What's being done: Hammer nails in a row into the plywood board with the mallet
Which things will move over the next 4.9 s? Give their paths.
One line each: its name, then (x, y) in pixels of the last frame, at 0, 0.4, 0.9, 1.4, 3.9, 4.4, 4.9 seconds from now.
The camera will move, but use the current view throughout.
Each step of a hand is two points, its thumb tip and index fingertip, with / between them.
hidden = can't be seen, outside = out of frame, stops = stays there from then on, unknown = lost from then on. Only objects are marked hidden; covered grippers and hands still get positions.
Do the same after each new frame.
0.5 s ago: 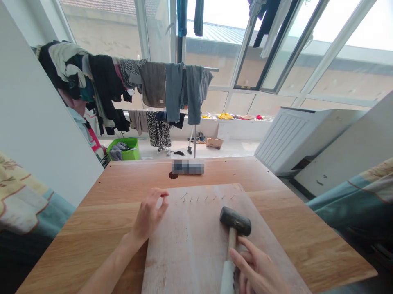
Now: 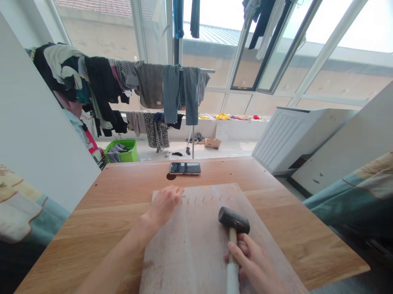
black-headed mallet with wooden handle: (233, 238) (231, 236) (224, 237) (207, 218) (216, 236) stops
pale plywood board: (204, 242) (204, 242) (204, 242) (204, 242) (282, 233) (242, 237) (195, 235)
left hand: (173, 197)/(180, 199) (175, 199)/(181, 201) (171, 201)/(174, 200) (171, 204)/(175, 199) (267, 289)/(261, 248) (209, 280)/(206, 251) (152, 219)/(153, 212)
right hand: (225, 239)/(229, 248) (224, 237)/(226, 237) (219, 241)/(222, 242) (198, 220)/(197, 218) unknown

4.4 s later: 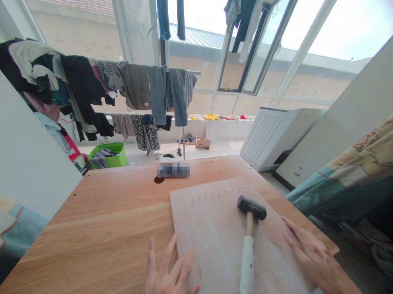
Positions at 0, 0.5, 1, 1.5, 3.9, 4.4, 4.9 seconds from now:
black-headed mallet with wooden handle: (249, 227) (249, 227) (249, 227) (249, 227) (249, 227) (249, 227) (240, 233)
pale plywood board: (230, 235) (184, 239) (184, 239) (184, 239) (157, 252) (190, 242) (190, 242)
left hand: (198, 283)/(194, 254) (136, 227)/(138, 219) (153, 204)/(154, 202) (164, 204)/(167, 202) outside/(77, 283) (162, 238)/(170, 231) (190, 215)/(198, 215)
right hand: (287, 237)/(279, 221) (221, 199)/(215, 197) (199, 192)/(195, 197) (188, 193)/(190, 202) (219, 245)/(211, 232) (215, 259)/(210, 247) (235, 247)/(239, 242)

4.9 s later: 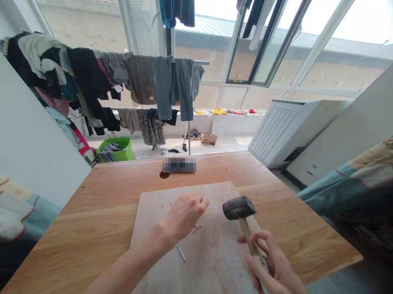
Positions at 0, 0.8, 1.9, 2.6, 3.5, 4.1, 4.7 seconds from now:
black-headed mallet with wooden handle: (247, 231) (249, 222) (241, 210) (250, 228) (251, 227) (231, 210) (230, 212)
steel nail: (207, 203) (223, 195) (222, 195) (222, 197) (222, 197) hidden hidden
left hand: (195, 212)/(204, 212) (223, 196)/(226, 196) (223, 197)/(226, 188) (203, 233)/(206, 232) (211, 198)/(215, 198) (213, 198)/(218, 189) (213, 198)/(218, 188)
right hand: (245, 248)/(248, 243) (246, 227)/(243, 213) (238, 215)/(235, 200) (250, 234)/(246, 219) (248, 234)/(246, 219) (232, 216)/(225, 202) (229, 218)/(223, 203)

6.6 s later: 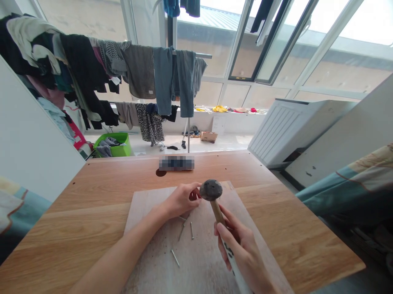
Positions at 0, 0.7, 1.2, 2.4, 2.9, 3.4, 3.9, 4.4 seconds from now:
black-headed mallet with wooden handle: (218, 214) (219, 214) (221, 214) (210, 217) (209, 216) (213, 216) (204, 204) (203, 210)
steel nail: (182, 218) (182, 218) (182, 218) (182, 218) (182, 218) (181, 207) (179, 200) (181, 198)
left hand: (197, 201)/(204, 195) (188, 221)/(194, 219) (191, 198)/(195, 198) (191, 202)/(197, 195) (189, 201)/(197, 194) (180, 233)/(183, 238) (182, 201)/(186, 201) (179, 202)/(185, 198)
right hand: (219, 222)/(212, 204) (219, 221)/(213, 204) (222, 220)/(216, 203) (211, 224)/(203, 206) (209, 224)/(202, 207) (213, 222)/(206, 205) (204, 210)/(197, 193) (202, 216)/(197, 199)

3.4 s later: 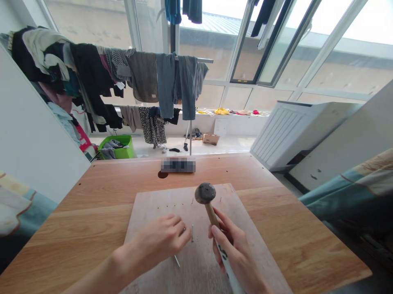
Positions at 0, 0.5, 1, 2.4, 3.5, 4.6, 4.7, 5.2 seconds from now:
black-headed mallet with wooden handle: (212, 217) (203, 205) (203, 212) (206, 212) (203, 212) (187, 221) (189, 219) (203, 209)
steel nail: (180, 210) (180, 201) (181, 200) (182, 204) stops
steel nail: (192, 233) (192, 233) (192, 233) hidden (175, 202) (173, 202) (174, 203) (174, 205)
left hand: (181, 234)/(184, 240) (182, 203)/(186, 203) (180, 203)/(185, 200) (201, 245)/(198, 246) (172, 203)/(177, 203) (170, 208)/(178, 191) (171, 207)/(177, 193) (189, 249)/(196, 241)
right hand: (213, 223)/(206, 207) (203, 211)/(198, 195) (202, 217)/(197, 200) (205, 217)/(202, 200) (202, 217)/(199, 200) (187, 229)/(182, 212) (188, 227)/(183, 210) (201, 215)/(200, 199)

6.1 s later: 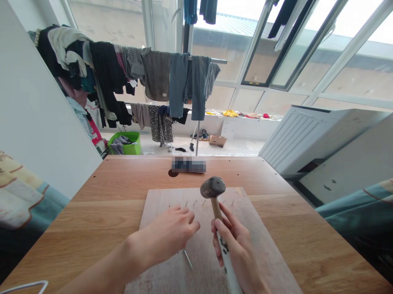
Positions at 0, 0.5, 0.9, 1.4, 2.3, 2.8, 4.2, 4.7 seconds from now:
black-headed mallet with wooden handle: (217, 211) (217, 212) (217, 213) (217, 213) (215, 212) (215, 213) (212, 213) (194, 217)
steel nail: (193, 220) (179, 201) (177, 207) (176, 208) (177, 204) (178, 205) (178, 203) (178, 202)
left hand: (184, 232)/(192, 234) (176, 203)/(181, 203) (176, 207)/(180, 204) (167, 207)/(173, 208) (167, 207)/(171, 213) (174, 206)/(176, 212) (176, 204)/(180, 205) (176, 204)/(181, 200)
right hand: (216, 216)/(213, 200) (216, 216)/(213, 201) (216, 217)/(211, 203) (215, 217)/(211, 203) (215, 217)/(211, 203) (214, 216)/(210, 203) (211, 218)/(208, 202) (195, 224)/(190, 205)

